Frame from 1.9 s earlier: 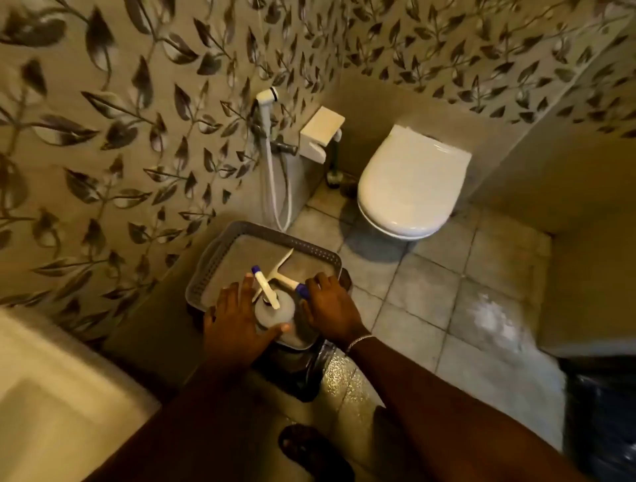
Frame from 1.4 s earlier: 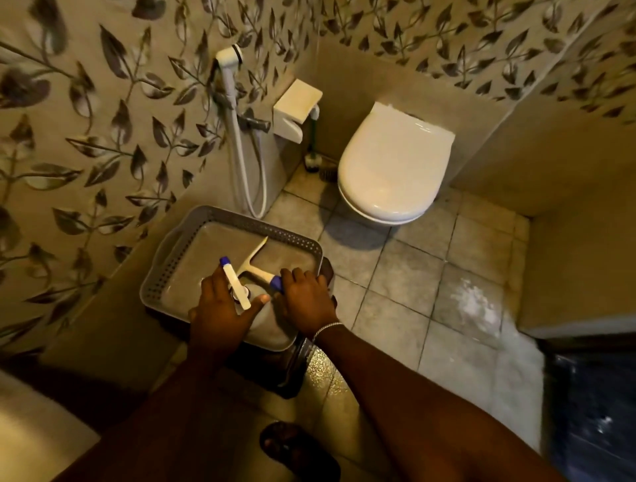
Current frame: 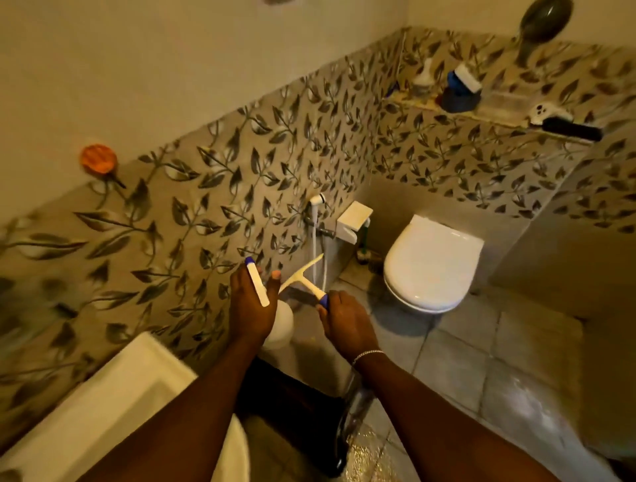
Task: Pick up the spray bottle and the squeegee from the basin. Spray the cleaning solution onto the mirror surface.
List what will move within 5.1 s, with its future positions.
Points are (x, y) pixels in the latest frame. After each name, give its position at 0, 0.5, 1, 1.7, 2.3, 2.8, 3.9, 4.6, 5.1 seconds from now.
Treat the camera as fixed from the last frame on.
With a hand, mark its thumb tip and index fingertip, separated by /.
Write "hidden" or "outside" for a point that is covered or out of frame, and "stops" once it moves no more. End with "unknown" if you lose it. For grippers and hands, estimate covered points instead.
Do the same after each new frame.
white spray bottle with blue nozzle: (271, 313) (148, 280) outside hidden hidden hidden hidden hidden hidden
white squeegee with blue grip: (309, 284) (229, 214) (16, 96) hidden hidden hidden hidden hidden hidden
left hand: (276, 272)/(257, 273) (134, 194)/(122, 203) outside unknown
right hand: (318, 307)/(324, 301) (242, 248)/(253, 244) (61, 173)/(94, 167) unknown

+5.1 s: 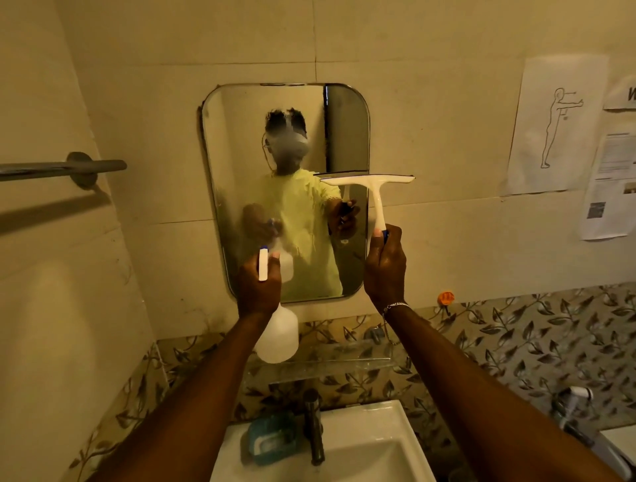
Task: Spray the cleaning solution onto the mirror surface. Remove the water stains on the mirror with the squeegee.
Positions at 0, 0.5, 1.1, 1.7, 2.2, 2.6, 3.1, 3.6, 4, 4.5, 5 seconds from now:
white spray bottle with blue nozzle: (274, 318) (261, 353) (299, 362) (308, 357) (278, 341) (272, 331) (269, 317) (258, 321) (248, 316) (244, 316) (241, 333)
white squeegee with blue grip: (378, 204) (365, 216) (392, 222) (389, 198) (347, 97) (338, 112) (347, 300) (334, 219) (315, 110) (287, 181) (316, 335)
left hand: (275, 253)/(276, 261) (269, 291)/(266, 298) (315, 300)/(311, 309) (313, 292)/(311, 307) (285, 272)/(287, 282) (278, 262)/(281, 269) (277, 249)/(277, 252) (266, 256)/(266, 256) (257, 251)/(256, 254) (252, 252)/(251, 255) (251, 270)/(250, 273)
right hand: (377, 233)/(379, 231) (367, 244)/(367, 244) (390, 250)/(391, 251) (390, 222)/(391, 213) (353, 107)/(357, 87) (338, 123)/(345, 102) (348, 323)/(351, 300) (337, 234)/(342, 215) (319, 118)/(325, 101) (288, 200)/(296, 176) (314, 348)/(320, 331)

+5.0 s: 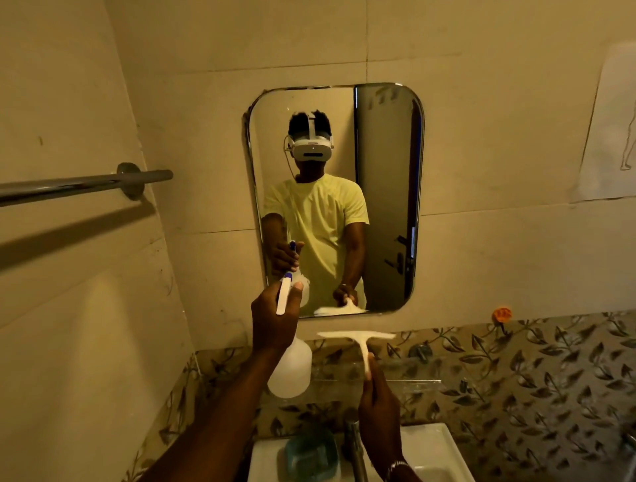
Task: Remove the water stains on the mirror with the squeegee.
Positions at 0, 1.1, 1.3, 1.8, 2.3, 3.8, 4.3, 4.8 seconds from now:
white spray bottle with blue nozzle: (288, 352) (251, 324) (250, 330) (276, 310) (343, 317) (295, 370) (264, 339) (249, 336)
white squeegee with blue grip: (365, 355) (292, 240) (323, 353) (348, 337) (387, 351) (382, 333) (317, 134) (297, 105)
left hand: (297, 284)/(296, 287) (254, 249)/(256, 261) (256, 259)/(257, 271) (281, 241)/(283, 250) (356, 241)/(357, 252) (293, 300)/(295, 308) (261, 265)/(264, 270) (250, 260)/(253, 269)
right hand: (364, 370)/(368, 350) (291, 265)/(298, 239) (318, 370)/(327, 345) (349, 360)/(353, 340) (386, 368)/(392, 353) (381, 358)/(382, 343) (317, 135)/(319, 115) (289, 106)/(301, 82)

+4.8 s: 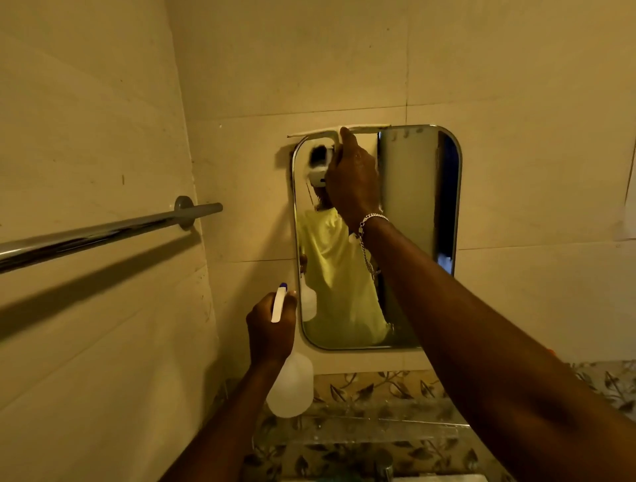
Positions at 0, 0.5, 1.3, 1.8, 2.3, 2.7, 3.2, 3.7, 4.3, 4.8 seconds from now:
white spray bottle with blue nozzle: (289, 369) (287, 359) (294, 358) (302, 356) (305, 356) (311, 363) (318, 359) (322, 355) (336, 356) (337, 376)
white squeegee with blue grip: (344, 147) (340, 247) (383, 235) (386, 147) (385, 276) (403, 384) (440, 186) (440, 145) (439, 366) (438, 367)
left hand: (291, 291)/(293, 300) (285, 284)/(288, 291) (294, 282)/(295, 288) (304, 283)/(303, 287) (310, 284)/(309, 293) (316, 287)/(316, 295) (325, 285)/(322, 288) (331, 285)/(326, 287) (345, 285)/(342, 290) (346, 306)/(343, 309)
right hand: (337, 149)/(348, 127) (336, 266)/(343, 235) (382, 246)/(384, 225) (390, 150)/(391, 128) (384, 298)/(389, 269) (398, 386)/(399, 367) (444, 192)/(443, 172) (439, 158)/(439, 131) (438, 386)/(443, 356) (436, 387)/(439, 358)

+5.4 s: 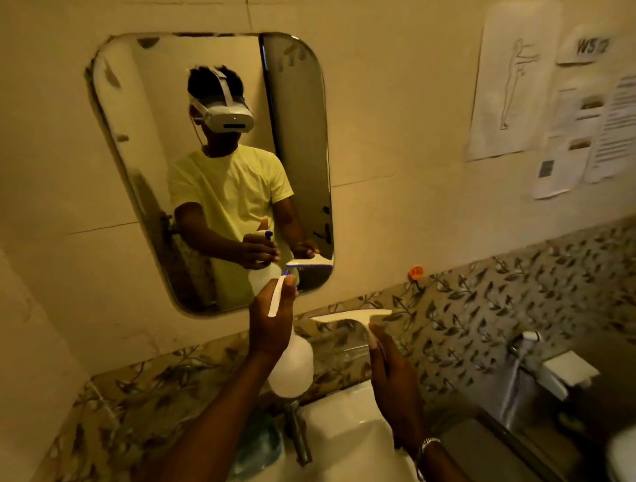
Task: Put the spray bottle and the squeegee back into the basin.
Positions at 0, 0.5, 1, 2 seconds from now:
white spray bottle with blue nozzle: (289, 351) (421, 368) (500, 417) (504, 477)
white squeegee with blue grip: (370, 333) (482, 360) (526, 415) (512, 470)
left hand: (287, 278)/(295, 289) (438, 317)/(430, 320) (529, 408)/(500, 384) (525, 475)/(498, 444)
right hand: (375, 347)/(373, 323) (475, 373)/(479, 354) (532, 438)/(530, 420) outside/(516, 469)

